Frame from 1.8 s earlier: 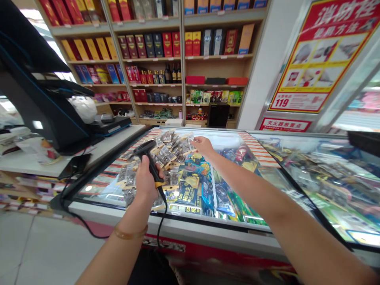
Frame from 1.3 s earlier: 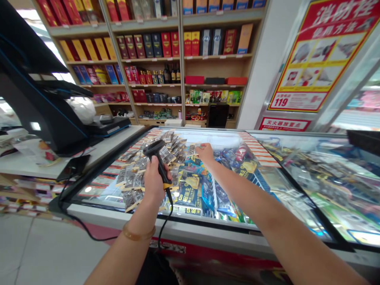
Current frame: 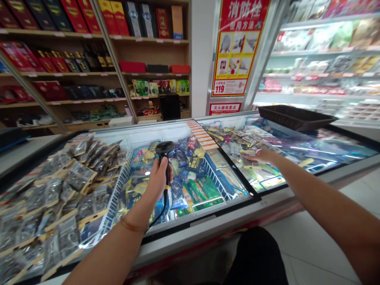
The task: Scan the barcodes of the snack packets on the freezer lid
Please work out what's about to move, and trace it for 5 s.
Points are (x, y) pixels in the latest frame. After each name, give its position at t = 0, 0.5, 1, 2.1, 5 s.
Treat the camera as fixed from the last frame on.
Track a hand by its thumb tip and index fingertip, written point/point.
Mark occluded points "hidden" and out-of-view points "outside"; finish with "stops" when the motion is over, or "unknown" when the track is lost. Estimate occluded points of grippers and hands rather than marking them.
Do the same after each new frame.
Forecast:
black handheld barcode scanner: (165, 156) (162, 159) (171, 158) (159, 159) (173, 152)
clear snack packet with tan edges: (249, 157) (183, 140) (180, 141) (179, 146) hidden
left hand: (169, 156)/(167, 164) (166, 159)/(165, 167) (173, 162)/(172, 169) (162, 158)/(162, 167) (176, 148)/(174, 158)
right hand: (247, 151)/(260, 150) (184, 138)/(185, 138) (182, 138)/(184, 141) (179, 140)/(184, 144) unknown

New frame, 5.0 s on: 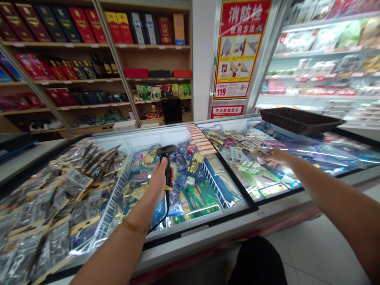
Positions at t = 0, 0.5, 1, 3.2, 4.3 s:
black handheld barcode scanner: (166, 158) (157, 162) (156, 161) (125, 160) outside
clear snack packet with tan edges: hidden (203, 145) (177, 144) (177, 145) hidden
left hand: (168, 155)/(168, 164) (157, 159)/(158, 168) (156, 160)/(158, 168) (126, 155)/(134, 166) outside

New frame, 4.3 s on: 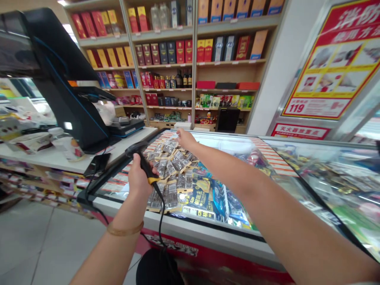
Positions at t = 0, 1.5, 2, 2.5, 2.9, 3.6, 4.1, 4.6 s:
black handheld barcode scanner: (140, 158) (248, 163) (242, 163) (244, 165) (254, 166) (262, 171) stops
clear snack packet with tan edges: hidden (360, 177) (333, 168) (307, 160) (286, 154) (294, 154) (295, 154) (291, 154)
left hand: (137, 153)/(147, 159) (252, 162)/(245, 172) (248, 161)/(241, 170) (250, 162)/(242, 171) (260, 168)/(251, 176) (268, 176)/(257, 180) stops

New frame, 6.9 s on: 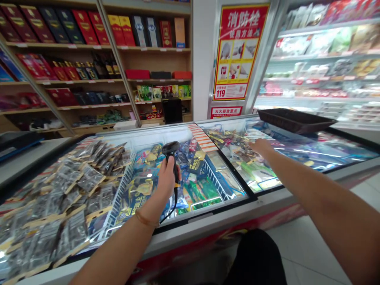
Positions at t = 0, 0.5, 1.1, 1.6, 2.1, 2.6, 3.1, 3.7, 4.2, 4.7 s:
black handheld barcode scanner: (172, 155) (168, 158) (172, 161) (180, 160) (171, 161) (61, 178) outside (104, 168) (171, 159) (167, 158)
clear snack packet with tan edges: hidden hidden (187, 143) (186, 142) (187, 144) (154, 138) (79, 157) hidden hidden hidden
left hand: (174, 155)/(173, 163) (171, 158)/(171, 166) (176, 161)/(174, 169) (182, 163)/(179, 169) (173, 158)/(173, 167) (52, 173)/(74, 182) outside/(12, 208) (97, 162)/(113, 171) (173, 158)/(173, 165) (169, 157)/(170, 165)

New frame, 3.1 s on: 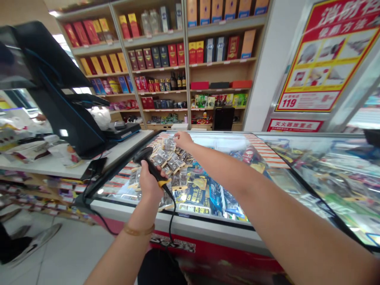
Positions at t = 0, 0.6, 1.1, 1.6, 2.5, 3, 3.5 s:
black handheld barcode scanner: (148, 162) (196, 154) (246, 161) (241, 160) (252, 166) (251, 166) (193, 152)
clear snack packet with tan edges: hidden hidden hidden (310, 153) (249, 149) (249, 150) (239, 150)
left hand: (143, 158)/(153, 164) (194, 148)/(199, 158) (251, 160)/(245, 167) (246, 159)/(240, 166) (260, 170)/(249, 176) (259, 168)/(248, 175) (195, 148)/(194, 158)
right hand: (174, 140)/(172, 137) (239, 147)/(235, 145) (340, 169)/(357, 172) (307, 148)/(314, 151) (250, 148)/(247, 149) (250, 149)/(247, 149) (239, 152)/(239, 151)

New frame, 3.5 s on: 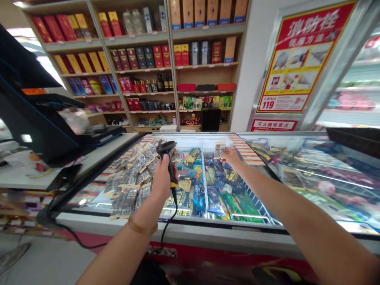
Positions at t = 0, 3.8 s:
black handheld barcode scanner: (168, 155) (213, 158)
left hand: (169, 151)/(170, 161) (216, 157)/(212, 166)

